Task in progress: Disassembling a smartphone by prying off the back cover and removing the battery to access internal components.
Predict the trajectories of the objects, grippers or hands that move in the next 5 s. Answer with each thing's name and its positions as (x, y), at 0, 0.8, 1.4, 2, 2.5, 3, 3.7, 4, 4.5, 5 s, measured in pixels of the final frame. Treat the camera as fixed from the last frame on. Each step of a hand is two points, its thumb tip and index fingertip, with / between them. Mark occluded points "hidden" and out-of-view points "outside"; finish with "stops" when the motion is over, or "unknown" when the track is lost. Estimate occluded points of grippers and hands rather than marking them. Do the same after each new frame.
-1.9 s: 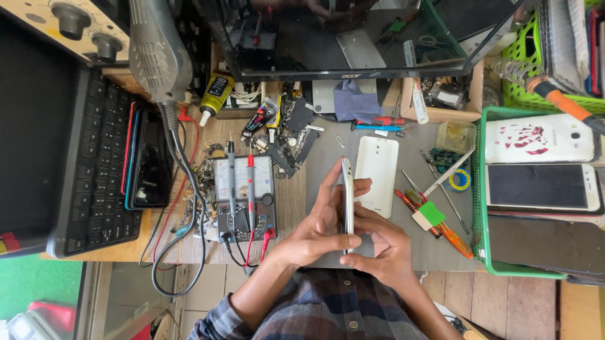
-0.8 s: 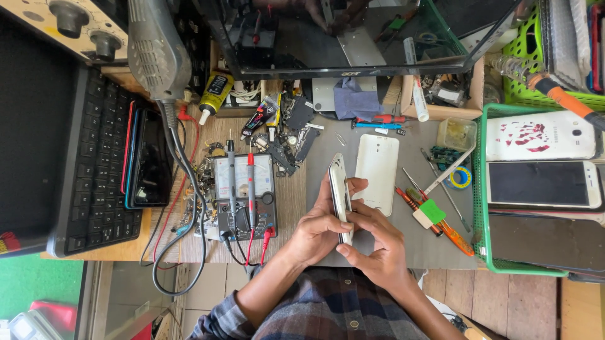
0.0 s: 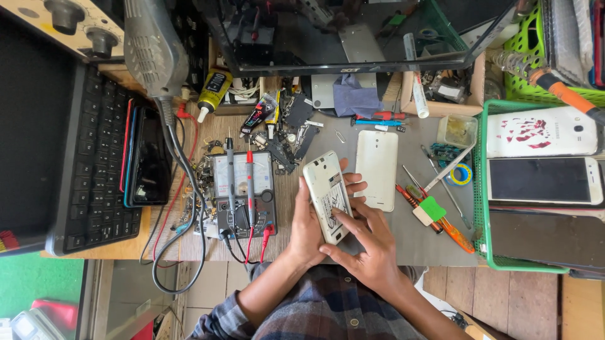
white smartphone body: (328, 196) (334, 203) (338, 204) (337, 196) (338, 192) (339, 193) (369, 249) (352, 243) (344, 202) (344, 189)
phone front glass panel: hidden hidden hidden hidden hidden hidden (357, 244) (346, 241) hidden hidden
left hand: (302, 178)/(345, 162) (299, 179)/(360, 169) (303, 180)/(363, 169) (296, 164)/(362, 163) (303, 160)/(363, 156) (295, 162)/(365, 159) (349, 302)/(375, 202) (321, 292)/(367, 202) (298, 175)/(375, 159) (305, 154)/(333, 134)
right hand: (323, 247)/(338, 212) (352, 215)/(356, 202) (353, 212)/(359, 203) (352, 203)/(365, 193) (352, 205)/(363, 189) (354, 205)/(366, 191) (367, 228)/(367, 209) (355, 230)/(362, 215) (355, 216)/(372, 205) (359, 247)/(360, 216)

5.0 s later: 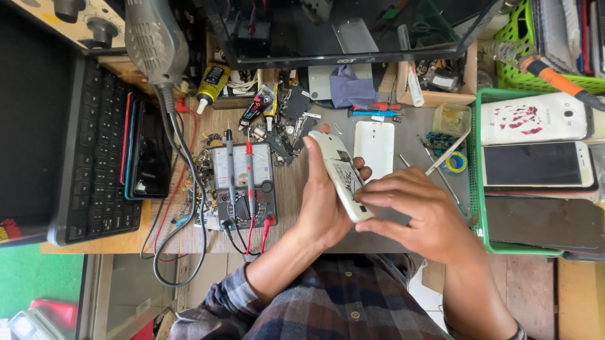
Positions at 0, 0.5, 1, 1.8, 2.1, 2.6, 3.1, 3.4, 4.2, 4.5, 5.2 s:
white smartphone body: (341, 176) (350, 179) (343, 175) (355, 208) (356, 212) (361, 209) (368, 205) (368, 207) (359, 197) (365, 205) (383, 225)
phone front glass panel: hidden hidden hidden hidden hidden (355, 213) (362, 209) (363, 212) (355, 201) (361, 209) (379, 229)
left hand: (303, 142)/(330, 124) (336, 140)/(334, 136) (344, 145)/(316, 134) (364, 216)/(328, 150) (365, 220)/(328, 155) (362, 212)/(325, 160) (368, 202)/(327, 163) (369, 205)/(330, 162) (360, 189)/(316, 158) (372, 207)/(322, 165) (400, 241)/(333, 176)
right hand: (358, 231)/(358, 201) (370, 230)/(366, 206) (366, 213)/(367, 201) (378, 269)/(380, 247) (383, 276)/(383, 252) (390, 264)/(387, 235) (401, 242)/(401, 216) (400, 246)/(401, 219) (396, 228)/(394, 207) (401, 238)/(400, 212) (420, 264)/(417, 236)

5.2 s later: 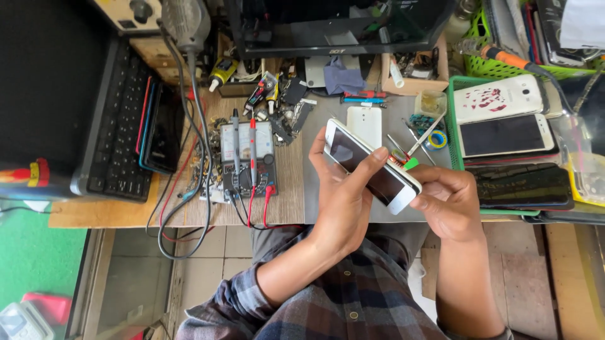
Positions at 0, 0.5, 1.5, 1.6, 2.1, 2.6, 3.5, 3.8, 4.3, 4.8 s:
white smartphone body: (374, 164) (376, 140) (361, 120) (353, 119) (350, 119) (350, 121) (361, 118) stops
phone front glass panel: (371, 168) (373, 144) hidden hidden hidden hidden (357, 120) stops
left hand: (386, 152)/(330, 126) (380, 140)/(343, 96) (360, 121)/(347, 67) (341, 120)/(348, 67) (325, 116)/(354, 72) (327, 117)/(356, 68) (366, 116)/(332, 78) (376, 119)/(331, 69) (371, 126)/(330, 70) (366, 127)/(328, 67)
right hand: (409, 203)/(405, 180) (399, 200)/(401, 168) (373, 179)/(376, 152) (351, 176)/(363, 149) (332, 172)/(344, 146) (334, 178)/(352, 124) (384, 160)/(379, 141) (381, 169)/(377, 153) (389, 167)/(381, 152) (392, 168)/(384, 152)

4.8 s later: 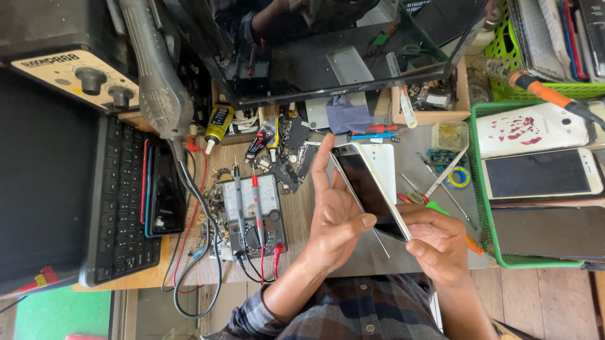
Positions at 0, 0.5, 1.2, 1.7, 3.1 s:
white smartphone body: (372, 193) (369, 185) (373, 178) (371, 177) (388, 178)
phone front glass panel: (360, 205) (347, 207) (351, 208) (338, 205) (331, 216)
left hand: (375, 217)/(328, 136) (359, 224)/(320, 137) (361, 224)/(331, 138) (332, 218)/(319, 136) (318, 194)/(313, 177)
right hand: (409, 244)/(398, 222) (409, 232)/(411, 206) (414, 220)/(420, 200) (417, 216)/(414, 199) (425, 215)/(420, 199)

